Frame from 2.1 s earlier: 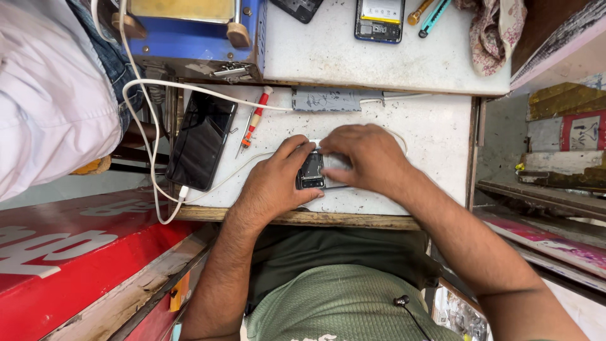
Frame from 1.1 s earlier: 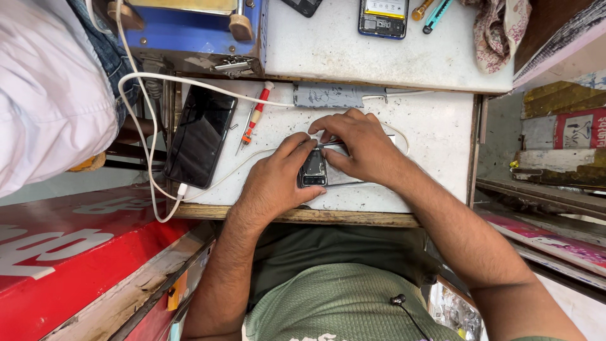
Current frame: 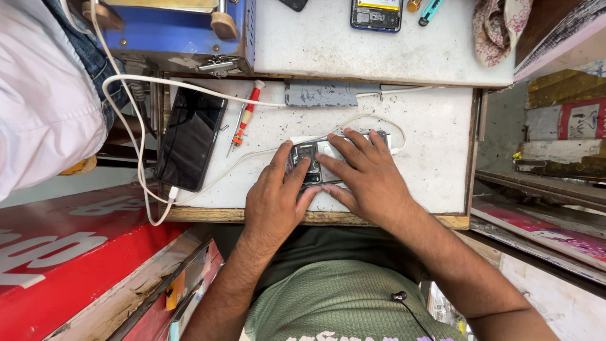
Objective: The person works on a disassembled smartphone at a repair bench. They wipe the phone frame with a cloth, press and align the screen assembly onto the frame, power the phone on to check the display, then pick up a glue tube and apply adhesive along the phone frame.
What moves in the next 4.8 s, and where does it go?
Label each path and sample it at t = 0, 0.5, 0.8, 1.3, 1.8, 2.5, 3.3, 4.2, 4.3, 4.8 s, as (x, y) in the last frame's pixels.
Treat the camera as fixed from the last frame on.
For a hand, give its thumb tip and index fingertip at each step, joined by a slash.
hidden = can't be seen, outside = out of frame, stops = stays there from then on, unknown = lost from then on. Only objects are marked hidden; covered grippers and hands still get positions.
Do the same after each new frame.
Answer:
left hand: (320, 193)/(305, 158) (313, 188)/(302, 173) (310, 181)/(301, 174) (315, 158)/(295, 151) (314, 153)/(302, 137) (316, 149)/(297, 137) (313, 160)/(300, 137) (312, 156)/(299, 135) stops

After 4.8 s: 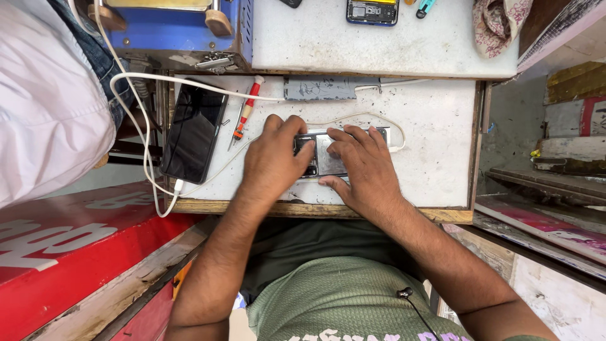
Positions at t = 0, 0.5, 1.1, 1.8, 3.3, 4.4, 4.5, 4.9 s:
left hand: (314, 149)/(302, 131) (314, 155)/(303, 131) (321, 161)/(306, 131) (324, 158)/(308, 129) (314, 135)/(298, 132) (299, 135)/(298, 133) (303, 135)/(298, 133) (289, 135)/(291, 123)

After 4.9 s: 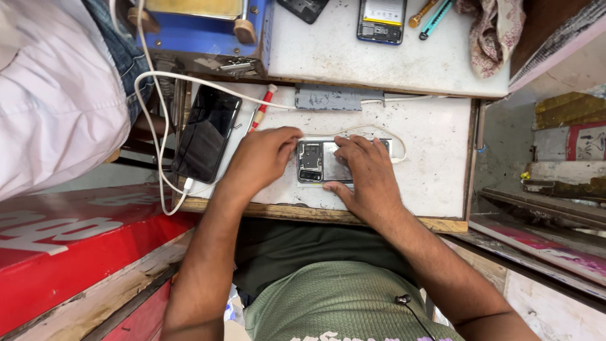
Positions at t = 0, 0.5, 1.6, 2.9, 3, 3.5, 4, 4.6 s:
red precision screwdriver: (260, 112) (260, 112) (264, 112) (458, 127) (458, 117) (437, 128) stops
metal tweezers: (251, 123) (251, 123) (252, 121) (247, 154) (254, 140) stops
left hand: (295, 144)/(298, 133) (208, 181)/(197, 170) (249, 144)/(236, 136) (254, 158)/(248, 154) (252, 153)/(246, 149) (291, 186)/(281, 172) (308, 197)/(297, 175) (304, 198)/(294, 177)
right hand: (325, 189)/(338, 153) (432, 152)/(428, 151) (418, 160)/(421, 150) (470, 145)/(475, 135) (467, 135)/(477, 124) (398, 170)/(409, 139) (352, 193)/(333, 142) (347, 180)/(331, 136)

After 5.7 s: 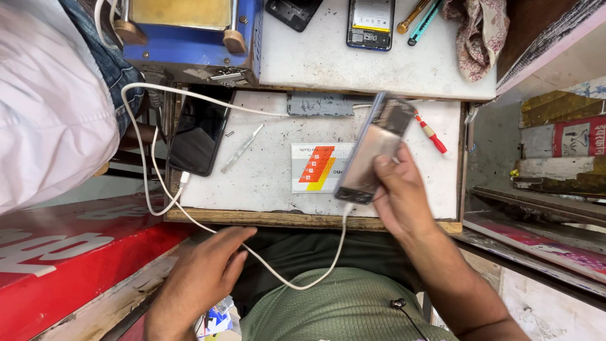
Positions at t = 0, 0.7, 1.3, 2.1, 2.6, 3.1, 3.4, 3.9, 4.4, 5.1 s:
smartphone with its back removed: (376, 149) (330, 174) (324, 163) (342, 164) (346, 163) (341, 163) (336, 161) (334, 162) (331, 162) (346, 153)
white charging cable: (279, 278) (272, 276) (279, 273) (256, 245) (251, 247) (275, 278) (273, 277) (271, 272) (269, 263) (260, 263)
left hand: (247, 254)/(251, 225) (309, 201)/(312, 185) (329, 206)/(314, 169) (350, 198)/(321, 168) (346, 204)/(311, 156) (311, 187)/(313, 156) (315, 186)/(320, 159) (320, 188)/(318, 159) (300, 178)/(312, 161) (306, 178)/(329, 152)
right hand: (380, 158)/(379, 137) (331, 189)/(332, 160) (340, 185)/(337, 151) (366, 180)/(345, 165) (364, 179)/(346, 162) (364, 175)/(343, 158) (354, 172)/(341, 150) (338, 172)/(339, 140) (347, 171)/(336, 146) (350, 187)/(334, 175)

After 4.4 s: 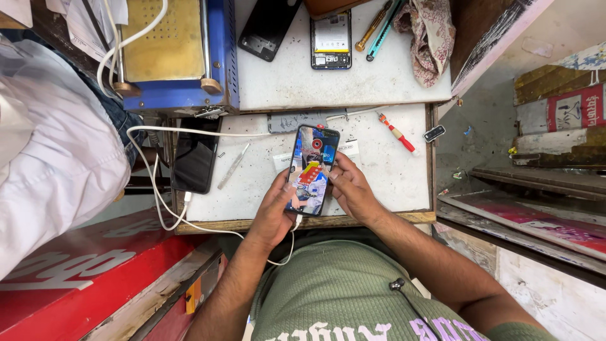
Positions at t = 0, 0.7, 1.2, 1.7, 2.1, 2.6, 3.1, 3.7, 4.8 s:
smartphone with its back removed: (312, 170) (319, 165) (322, 174) (325, 184) (319, 184) stops
small black camera lens cover: (435, 134) (435, 134) (430, 129) (441, 134) (341, 190) (303, 173) (319, 160) (323, 137) (320, 150)
floral cloth: (427, 39) (427, 39) (427, 39) (427, 39) (427, 39) outside (377, 79) (325, 147) (328, 146)
white charging cable: (271, 261) (262, 263) (263, 261) (203, 247) stops
left hand: (289, 184)/(301, 167) (294, 184)/(311, 160) (316, 193)/(320, 161) (324, 204)/(320, 170) (332, 203)/(330, 182) (295, 178)/(296, 167) (312, 167)/(312, 150) (323, 148)/(318, 129) (330, 155)/(323, 137)
right hand: (332, 173)/(321, 151) (336, 188)/(321, 178) (430, 132)/(430, 111) (436, 135)/(443, 127) (353, 192)/(352, 173) (399, 46)/(408, 12) (386, 87)/(386, 84) (334, 134)/(322, 131) (342, 143)/(330, 142)

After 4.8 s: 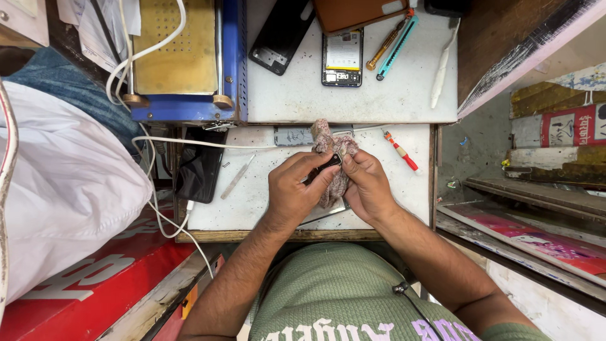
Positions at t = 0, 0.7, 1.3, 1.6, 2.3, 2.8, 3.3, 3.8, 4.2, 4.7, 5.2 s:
smartphone with its back removed: (322, 212) (322, 212) (322, 212) (340, 199) (337, 199) (326, 193) stops
small black camera lens cover: (327, 165) (289, 176) (333, 188) (332, 183) (346, 175) stops
floral cloth: (333, 159) (452, 51) (431, 70) stops
grey-blue phone back panel: (301, 136) (301, 136) (301, 136) (301, 136) (301, 136) (301, 136) (301, 136) (311, 134) (311, 150) (300, 146) (301, 147)
left hand: (336, 169)/(330, 152) (295, 187)/(290, 170) (328, 199)/(325, 182) (331, 192)/(327, 176) (337, 182)/(335, 170) (333, 194)/(338, 173) (347, 212)/(342, 176) (301, 146)/(300, 130) (295, 171)/(298, 164) (290, 170)/(281, 157) (299, 187)/(296, 180)
right hand: (348, 157)/(335, 154) (427, 99)/(428, 78) (351, 199)/(348, 179) (374, 179)/(371, 170) (356, 183)/(355, 174) (369, 179)/(360, 169) (357, 184)/(356, 174) (366, 180)/(363, 171) (354, 262)/(331, 264) (355, 287)/(326, 279) (424, 109)/(466, 66)

